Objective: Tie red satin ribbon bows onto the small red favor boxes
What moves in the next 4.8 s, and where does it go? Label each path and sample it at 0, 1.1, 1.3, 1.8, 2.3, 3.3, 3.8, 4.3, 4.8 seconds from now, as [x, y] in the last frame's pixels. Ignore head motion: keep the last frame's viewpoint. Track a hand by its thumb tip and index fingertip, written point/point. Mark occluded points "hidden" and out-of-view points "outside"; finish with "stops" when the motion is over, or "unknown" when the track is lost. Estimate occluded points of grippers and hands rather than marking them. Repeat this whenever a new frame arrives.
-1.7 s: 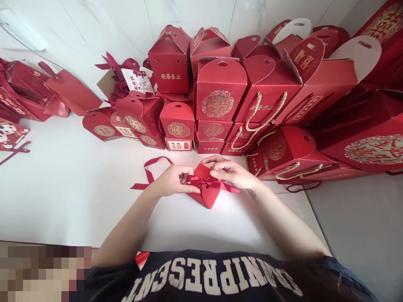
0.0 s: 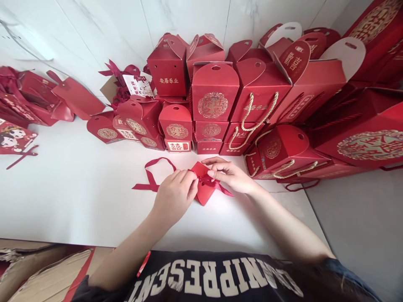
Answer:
left hand: [195, 181]/[195, 185] [191, 194]/[185, 205] [191, 190]/[186, 196] [194, 180]/[193, 185] [192, 184]/[188, 192] [198, 180]/[197, 184] [198, 177]/[194, 189] [194, 188]/[191, 191] [202, 191]/[197, 205]

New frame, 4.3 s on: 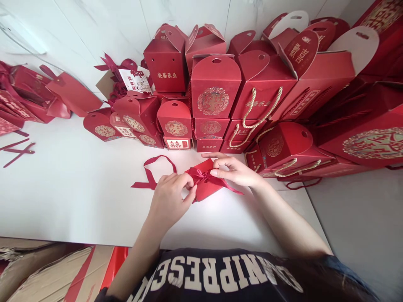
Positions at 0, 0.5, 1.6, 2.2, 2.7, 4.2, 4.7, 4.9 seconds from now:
small red favor box with satin bow: [205, 180] [205, 181] [209, 181] [210, 181] [208, 181] [201, 179] [199, 173] [197, 173]
left hand: [193, 187]/[190, 191] [201, 191]/[196, 204] [202, 192]/[197, 198] [209, 176]/[207, 174] [208, 177]/[206, 177] [194, 170]/[178, 175] [192, 165]/[178, 175] [194, 169]/[178, 175]
right hand: [211, 172]/[217, 179] [209, 171]/[216, 180] [215, 166]/[220, 174] [211, 173]/[214, 177] [213, 169]/[217, 176] [226, 177]/[227, 173] [208, 198]/[195, 193] [199, 195]/[186, 193]

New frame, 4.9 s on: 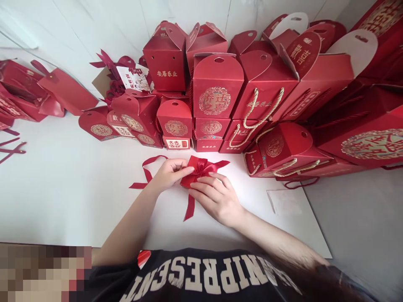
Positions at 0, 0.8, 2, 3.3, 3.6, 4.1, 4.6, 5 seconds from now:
small red favor box with satin bow: [197, 173] [200, 181] [199, 180] [199, 181] [200, 177] [198, 174] [199, 174] [193, 188]
left hand: [194, 169]/[178, 175] [198, 184]/[183, 179] [190, 174]/[175, 181] [190, 172]/[177, 183] [189, 167]/[179, 179] [195, 171]/[176, 175] [196, 173]/[177, 174] [191, 189]/[175, 184]
right hand: [200, 195]/[187, 193] [205, 158]/[198, 164] [209, 168]/[220, 178] [223, 184]/[218, 171] [226, 173]/[220, 165] [200, 213]/[190, 207] [223, 203]/[218, 211] [210, 164]/[204, 168]

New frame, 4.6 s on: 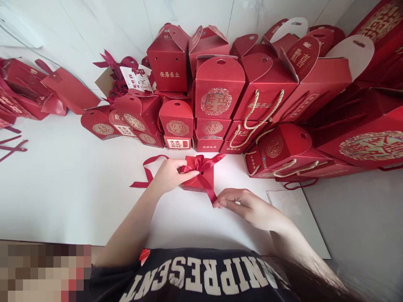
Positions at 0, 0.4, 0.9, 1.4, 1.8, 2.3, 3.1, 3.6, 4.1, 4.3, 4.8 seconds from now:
small red favor box with satin bow: [200, 174] [194, 187] [195, 188] [201, 183] [201, 183] [201, 183] [200, 183] [202, 181] [199, 188] [199, 186] [201, 184]
left hand: [197, 172]/[178, 173] [191, 189]/[176, 184] [195, 176]/[192, 173] [200, 181]/[197, 180] [196, 181]/[194, 179] [191, 183]/[187, 179] [191, 172]/[177, 180] [193, 174]/[181, 183] [193, 177]/[179, 182] [192, 175]/[177, 182] [191, 173]/[176, 178]
right hand: [224, 203]/[218, 210] [211, 163]/[205, 167] [201, 174]/[211, 181] [200, 170]/[213, 175] [201, 163]/[203, 170] [220, 170]/[218, 167] [228, 186]/[228, 192] [207, 228]/[191, 212] [227, 171]/[228, 178] [218, 183]/[225, 190] [222, 191]/[223, 196]

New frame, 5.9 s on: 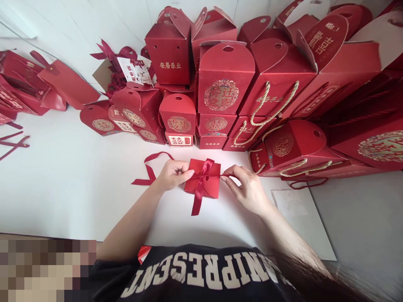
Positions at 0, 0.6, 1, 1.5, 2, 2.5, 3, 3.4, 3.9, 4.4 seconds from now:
left hand: [192, 172]/[178, 178] [193, 166]/[180, 176] [194, 168]/[180, 177] [194, 169]/[181, 178] [190, 166]/[178, 177] [193, 171]/[180, 179] [192, 167]/[182, 176] [188, 162]/[178, 171] [196, 172]/[193, 174] [197, 175]/[194, 177]
right hand: [224, 177]/[225, 180] [222, 182]/[222, 175] [215, 175]/[209, 170] [216, 172]/[220, 179] [233, 165]/[230, 162] [200, 177]/[204, 177] [201, 176]/[206, 176] [207, 161]/[203, 161] [205, 168]/[208, 172] [200, 162]/[208, 167]

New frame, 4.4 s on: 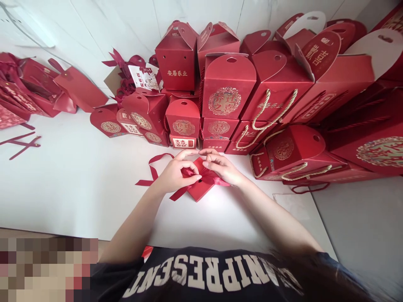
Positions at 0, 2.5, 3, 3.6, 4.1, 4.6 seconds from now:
small red favor box with satin bow: [200, 180] outside stops
loose red satin ribbon: [154, 172] [154, 172] [154, 172] [159, 159] [168, 188] [213, 145]
red favor box with red cord handles: [371, 138] [371, 138] [300, 157] [218, 179] [218, 185] [218, 185]
left hand: [201, 176]/[197, 178] [163, 111]/[152, 89] [169, 118]/[147, 80] [179, 173]/[169, 176] [200, 167]/[193, 182] [196, 130]/[215, 143]
right hand: [203, 163]/[211, 169] [298, 191]/[282, 185] unknown

